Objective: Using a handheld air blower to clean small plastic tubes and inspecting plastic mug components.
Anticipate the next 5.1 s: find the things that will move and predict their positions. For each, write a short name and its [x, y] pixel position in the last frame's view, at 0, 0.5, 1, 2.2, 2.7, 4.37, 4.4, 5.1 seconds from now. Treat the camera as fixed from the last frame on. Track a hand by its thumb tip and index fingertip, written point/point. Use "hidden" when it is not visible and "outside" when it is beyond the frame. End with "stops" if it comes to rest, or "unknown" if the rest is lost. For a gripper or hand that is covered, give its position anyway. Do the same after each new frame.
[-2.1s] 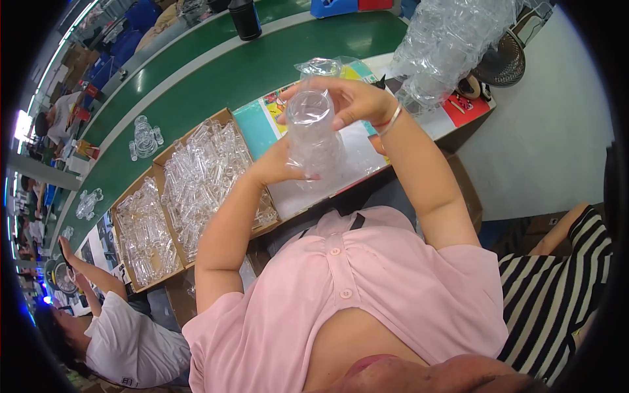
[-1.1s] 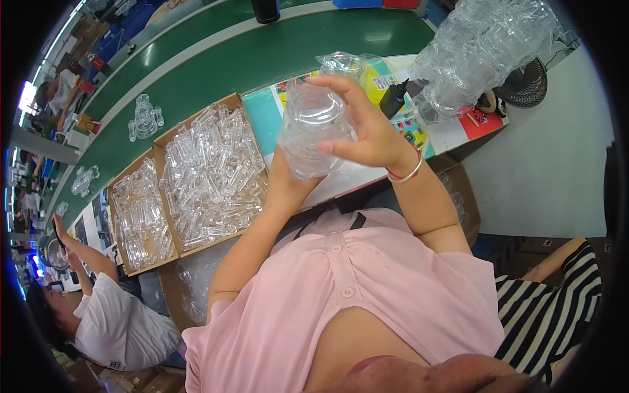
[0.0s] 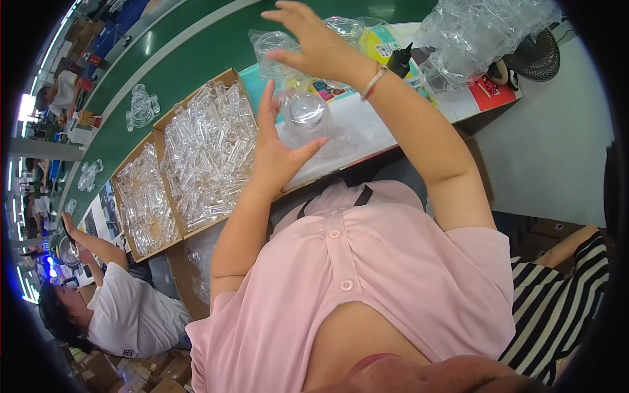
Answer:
clear plastic mug body in a bag: [306, 118] [316, 122] [312, 115] outside [390, 27] [407, 19] stops
clear plastic wrapping bags: hidden hidden hidden [341, 51] [341, 51] [180, 32] [167, 48] [248, 263]
left hand: [326, 141]/[277, 86] [304, 103]/[293, 97] [294, 97]/[276, 80] outside [399, 43]/[383, 29] [71, 42]/[75, 37] unknown
right hand: [272, 54]/[276, 14] [339, 128]/[344, 113] [350, 102]/[353, 95] [362, 137]/[362, 127] [360, 140]/[361, 132] [365, 133]/[364, 128] [367, 132]/[365, 127] [366, 127]/[364, 124]

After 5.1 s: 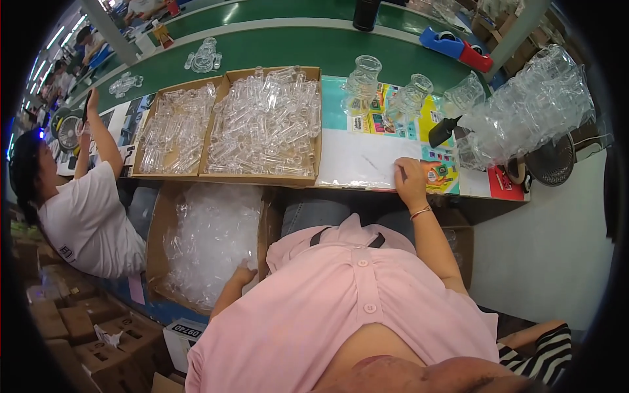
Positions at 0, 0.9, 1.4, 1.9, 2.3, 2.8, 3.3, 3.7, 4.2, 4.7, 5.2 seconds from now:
black squeeze bottle with nozzle: [443, 132] [443, 132] [443, 132] [443, 132] [443, 132] [449, 134] [452, 166] [426, 174] [431, 189] [453, 202] [446, 208]
small clear plastic tube: hidden hidden hidden hidden hidden hidden hidden [176, 146] [330, 135] [360, 156] [372, 154]
left hand: [256, 269]/[248, 257] [384, 178]/[389, 173] [379, 201]/[382, 196] [370, 194]/[370, 190] [242, 216]/[239, 217] [264, 210]/[257, 225] [185, 149]/[177, 143] [184, 144]/[175, 140] [307, 129]/[303, 115] [360, 156]/[362, 143] [359, 156]/[367, 145]
right hand: [400, 168]/[399, 165] [392, 170]/[393, 168] [394, 169]/[395, 165] [393, 171]/[394, 165] [401, 183]/[400, 174] [433, 137]/[457, 134] [439, 164]/[443, 151] [411, 180]/[415, 158] [452, 201]/[413, 181] [444, 221]/[429, 189] [424, 233]/[419, 198]

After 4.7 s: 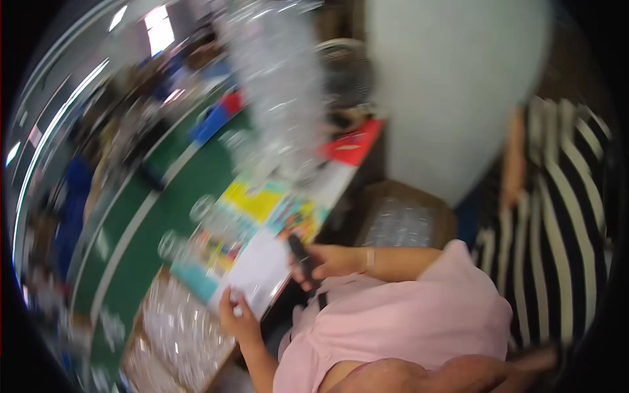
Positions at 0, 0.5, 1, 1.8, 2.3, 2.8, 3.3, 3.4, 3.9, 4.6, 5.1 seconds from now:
black squeeze bottle with nozzle: [303, 260] [297, 287] [302, 308] [301, 308] [308, 311] [307, 317] [311, 318] [310, 318] [319, 364] [247, 294] [265, 267]
small clear plastic tube: [237, 298] [247, 277] [246, 278] [249, 276] [241, 273] [241, 273] [240, 273] [239, 274] [246, 281] [261, 292] [249, 286]
left hand: [237, 297]/[227, 290] [244, 289]/[237, 278] [239, 290]/[234, 280] [242, 285]/[234, 275] [235, 281]/[233, 270] [233, 283]/[229, 271] [233, 284]/[229, 274] [232, 284]/[228, 273] [243, 290]/[237, 279] [251, 299]/[254, 292] [247, 297]/[239, 289]
right hand: [317, 277]/[289, 264] [309, 311]/[284, 287] [309, 327]/[288, 302] [309, 325]/[289, 303] [310, 324]/[291, 301] [311, 331]/[292, 308] [314, 334]/[289, 307] [314, 335]/[286, 305] [343, 362]/[281, 321] [278, 311]/[247, 288] [289, 290]/[266, 261]

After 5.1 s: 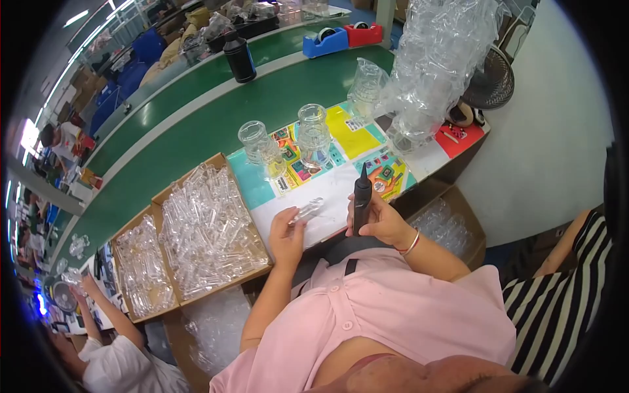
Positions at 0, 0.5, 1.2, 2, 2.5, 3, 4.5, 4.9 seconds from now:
black squeeze bottle with nozzle: [362, 201] [407, 186] [396, 208] [387, 224] [380, 213] [386, 244] [388, 250] [389, 228]
small clear plastic tube: [308, 211] [327, 217] [331, 233] [327, 229] [323, 230] [319, 240] [318, 255] [321, 255]
left hand: [298, 221]/[297, 210] [323, 237]/[306, 222] [335, 260]/[315, 248] [330, 258]/[312, 250] [325, 256]/[309, 248] [322, 256]/[310, 243] [324, 267]/[301, 250] [326, 266]/[304, 252]
right hand: [362, 235]/[350, 196] [428, 191]/[414, 171] [418, 201]/[394, 170] [400, 224]/[388, 191] [386, 212]/[376, 187] [385, 260]/[387, 223] [391, 274]/[396, 231] [394, 236]/[393, 199]

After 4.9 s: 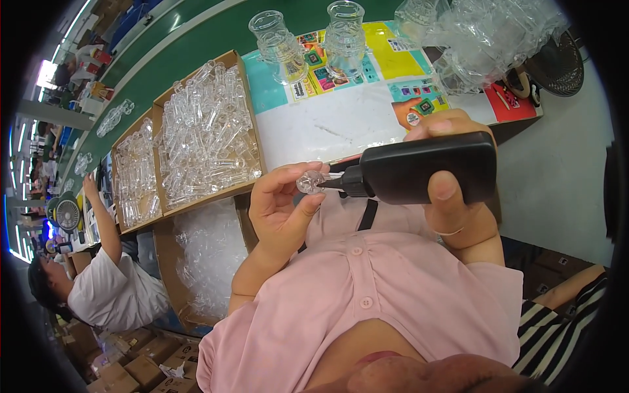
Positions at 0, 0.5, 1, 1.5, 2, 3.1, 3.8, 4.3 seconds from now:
black squeeze bottle with nozzle: [423, 170] [422, 154] [406, 103] [427, 108] [410, 107] [426, 122] [431, 127] [431, 125]
small clear plastic tube: [319, 182] [331, 178] [329, 138] [329, 93] [319, 102] stops
small clear plastic tube: hidden hidden hidden hidden hidden [315, 170] [335, 226] [301, 155]
left hand: [323, 199]/[298, 173] [327, 193]/[305, 163] [327, 130]/[313, 109] [329, 105]/[320, 91] [232, 144]/[222, 131] [308, 174]/[290, 157] [326, 237]/[334, 195] [293, 171]/[294, 147]
right hand: [426, 184]/[438, 127] [434, 158]/[432, 114] [421, 88]/[406, 89] [434, 95]/[415, 92] [415, 95]/[396, 95] [444, 110]/[434, 113] stops

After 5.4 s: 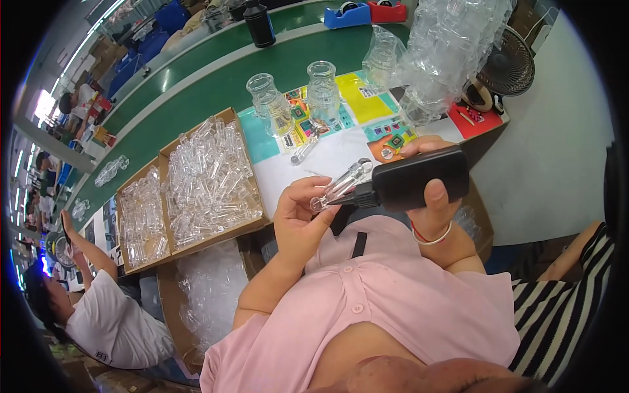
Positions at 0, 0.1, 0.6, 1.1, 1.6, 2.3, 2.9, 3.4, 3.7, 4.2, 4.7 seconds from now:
black squeeze bottle with nozzle: [415, 181] [411, 187] [400, 209] [402, 188] [399, 192] [395, 231] [383, 231] [388, 223] [395, 198] [380, 148] [382, 103]
small clear plastic tube: [341, 184] [342, 184] [337, 180] [335, 180] [331, 187] [319, 203] [313, 207] [316, 204] [318, 201] [318, 196] [304, 199]
left hand: [337, 208]/[320, 190] [337, 210]/[319, 193] [333, 211]/[312, 194] [334, 213]/[313, 198] [330, 214]/[319, 196] [326, 220]/[307, 188] [320, 219]/[300, 194] [321, 218]/[297, 195] [320, 214]/[297, 194] [316, 207]/[295, 189] [305, 206]/[287, 189]
right hand: [433, 184]/[423, 144] [427, 193]/[423, 149] [400, 226]/[415, 178] [406, 196]/[412, 155] [397, 203]/[403, 159] [386, 259]/[409, 222] [378, 261]/[400, 228] [382, 250]/[401, 214] [394, 217]/[405, 170] [398, 128]/[385, 131] [381, 102]/[373, 100]

